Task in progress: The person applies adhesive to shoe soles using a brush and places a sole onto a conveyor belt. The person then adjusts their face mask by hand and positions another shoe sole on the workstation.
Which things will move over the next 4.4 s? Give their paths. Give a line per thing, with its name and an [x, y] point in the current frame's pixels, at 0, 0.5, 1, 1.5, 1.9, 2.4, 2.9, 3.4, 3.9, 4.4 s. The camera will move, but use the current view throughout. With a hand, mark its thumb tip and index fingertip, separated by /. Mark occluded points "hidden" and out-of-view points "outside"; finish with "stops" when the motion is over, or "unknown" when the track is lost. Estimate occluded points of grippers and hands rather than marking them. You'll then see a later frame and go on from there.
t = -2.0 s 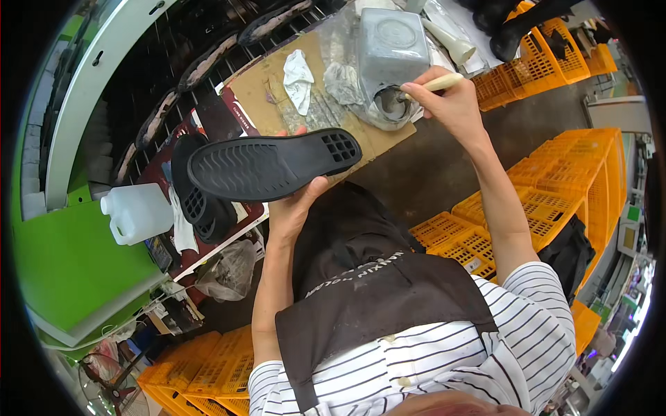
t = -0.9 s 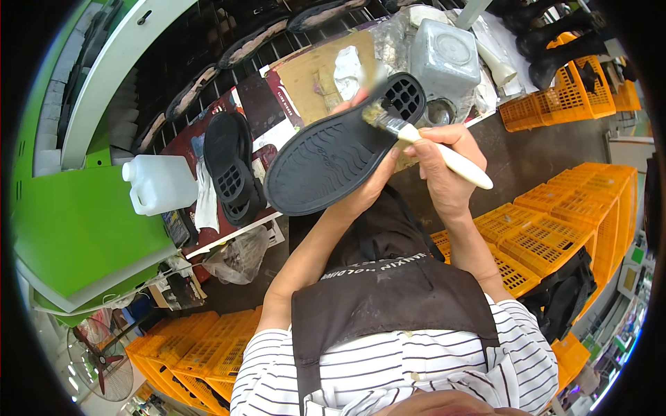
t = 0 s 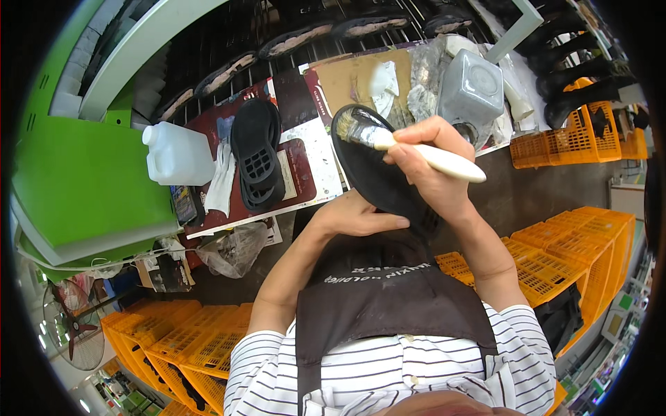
glue brush with cream handle: [408, 151] [410, 130] [393, 180] [389, 205] [376, 209] [366, 200] [448, 156] [430, 149] [410, 147] [410, 141]
black rubber shoe sole: [385, 175] [358, 167] [345, 152] [343, 155] [349, 196] [354, 208] [342, 189] [345, 200] [344, 184] [349, 186]
left hand: [404, 225]/[409, 195] [317, 160]/[382, 176] [302, 134]/[360, 139] [313, 129]/[361, 136] [344, 160]/[375, 175] [357, 190]/[378, 190] [324, 154]/[364, 181] [315, 166]/[367, 186] [312, 166]/[361, 179] [318, 166]/[367, 181]
right hand: [390, 147]/[398, 138] [390, 129]/[394, 123] [371, 183]/[378, 172] [373, 216]/[378, 196] [376, 229]/[371, 204] [380, 228]/[374, 204] [444, 178]/[441, 169] [417, 153]/[412, 144] [403, 151]/[398, 143] [402, 144]/[400, 136]

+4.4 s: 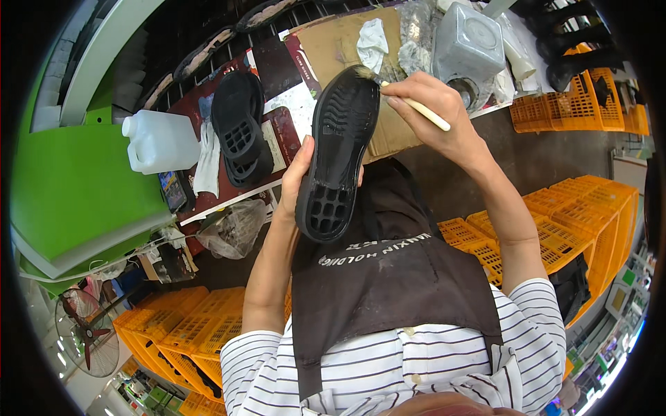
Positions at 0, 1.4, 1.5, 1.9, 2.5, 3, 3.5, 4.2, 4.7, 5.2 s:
glue brush with cream handle: [403, 98] [439, 96] [459, 88] [460, 104] [503, 97] [477, 96] [492, 114] [501, 123] [423, 136] [409, 119]
black rubber shoe sole: [338, 152] [308, 121] [270, 68] hidden hidden hidden hidden hidden hidden hidden
black rubber shoe sole: [237, 116] [237, 116] [237, 116] [237, 116] [236, 124] [213, 92] [297, 87] [328, 99] [372, 121] [374, 136]
left hand: [302, 133]/[358, 145] [262, 118]/[328, 112] [207, 72]/[300, 54] unknown
right hand: [394, 101]/[391, 93] [428, 121]/[419, 113] [469, 97]/[455, 86] [453, 103]/[443, 100] [498, 85]/[491, 87] [465, 89]/[464, 94] [475, 102]/[475, 108] [503, 115]/[494, 109] [404, 140]/[407, 122] [390, 123]/[384, 104]

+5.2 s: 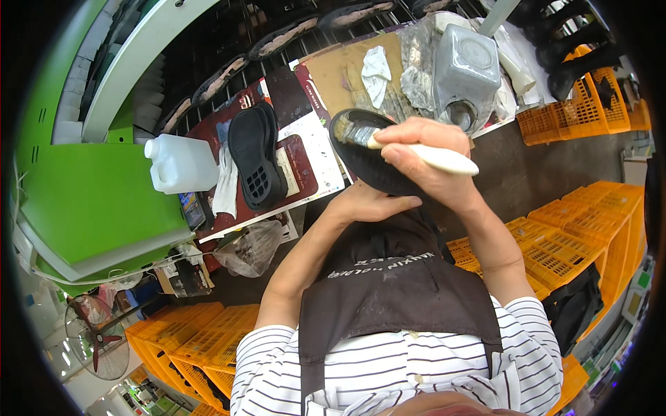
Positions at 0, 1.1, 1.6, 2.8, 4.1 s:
glue brush with cream handle: [404, 148] [381, 181] [376, 196] [433, 158] [400, 147]
black rubber shoe sole: [380, 161] [320, 154] [325, 173] [333, 180] [356, 183]
left hand: [415, 204]/[417, 166] [299, 127]/[353, 128] [320, 127]/[360, 130] [321, 139]/[365, 166] [319, 152]/[369, 170]
right hand: [386, 152]/[381, 135] [366, 196]/[363, 180] [371, 215]/[355, 197] [434, 183]/[419, 173] [397, 160]/[384, 153]

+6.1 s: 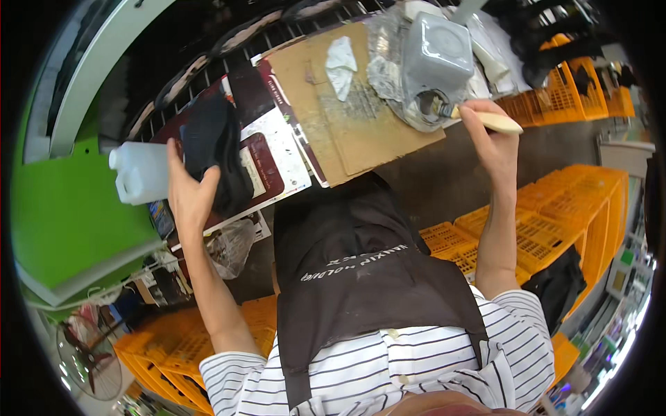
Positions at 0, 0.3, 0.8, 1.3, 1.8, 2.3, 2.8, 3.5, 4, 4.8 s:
glue brush with cream handle: [473, 115] [445, 110] [459, 119] [466, 120] [455, 155] [399, 170] [412, 97] [392, 126] [369, 170] [357, 220]
black rubber shoe sole: [216, 154] [189, 147] [284, 121] [305, 125] [346, 130] [375, 147] [368, 156] [338, 160] [325, 156] [325, 185]
left hand: [217, 166]/[175, 142] [202, 164]/[199, 124] [249, 124]/[293, 104] [344, 143]/[327, 100] [399, 144]/[382, 93] [415, 180]/[404, 113] [360, 199]/[389, 173] [293, 134]/[356, 146] [279, 117]/[341, 118] [331, 129]/[359, 142]
right hand: [461, 114]/[460, 111] [435, 107]/[437, 104] [448, 110]/[449, 118] [455, 114]/[454, 121] [453, 152]/[453, 140] [379, 177]/[388, 157] [399, 98]/[396, 89] [375, 133]/[376, 118] [355, 183]/[354, 166] [352, 250]/[349, 220]

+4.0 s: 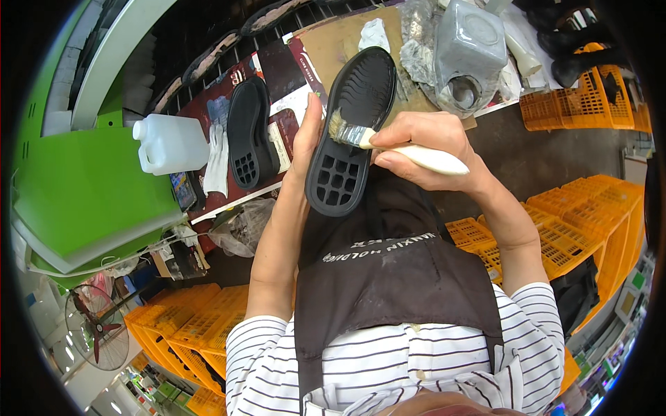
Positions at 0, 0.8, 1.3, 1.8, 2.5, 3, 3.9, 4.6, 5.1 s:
glue brush with cream handle: [395, 147] [381, 195] [376, 180] [429, 155] [435, 109] [424, 118] [390, 163] [395, 75] [384, 118]
black rubber shoe sole: [351, 130] [358, 155] [360, 176] [338, 166] [346, 170] [341, 157] [329, 147] [330, 147] [338, 139]
left hand: [304, 93]/[367, 96] [357, 106]/[386, 120] [382, 168]/[388, 172] [335, 122]/[364, 162] [314, 126]/[373, 150] [304, 131]/[359, 150] [292, 125]/[350, 138] [290, 131]/[353, 139] [299, 118]/[356, 130]
right hand: [380, 159]/[380, 141] [374, 226]/[373, 195] [381, 201]/[371, 190] [437, 174]/[422, 173] [428, 114]/[419, 104] [409, 130]/[401, 127] [384, 174]/[371, 167] [387, 80]/[377, 77] [388, 137]/[373, 123]

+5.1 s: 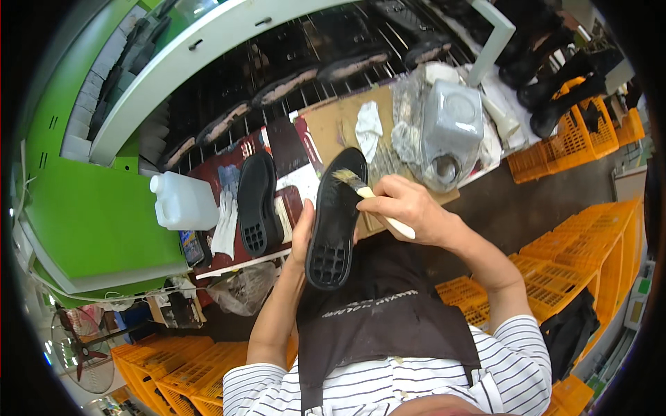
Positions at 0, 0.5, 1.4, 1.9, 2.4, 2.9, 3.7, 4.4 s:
glue brush with cream handle: [375, 202] [483, 183] [490, 193] [488, 184] [477, 182] [491, 212] [476, 202] [467, 171]
black rubber shoe sole: [336, 217] [362, 159] outside outside outside stops
left hand: [304, 198]/[352, 210] [317, 141]/[386, 151] outside outside outside outside [241, 17]/outside [247, 52]/[221, 25]
right hand: [378, 217]/[365, 206] [477, 196]/[476, 190] [485, 196]/[482, 186] [483, 186]/[479, 177] [470, 184]/[466, 175] [483, 215]/[483, 204] [469, 209]/[470, 203] [461, 168]/[464, 167]

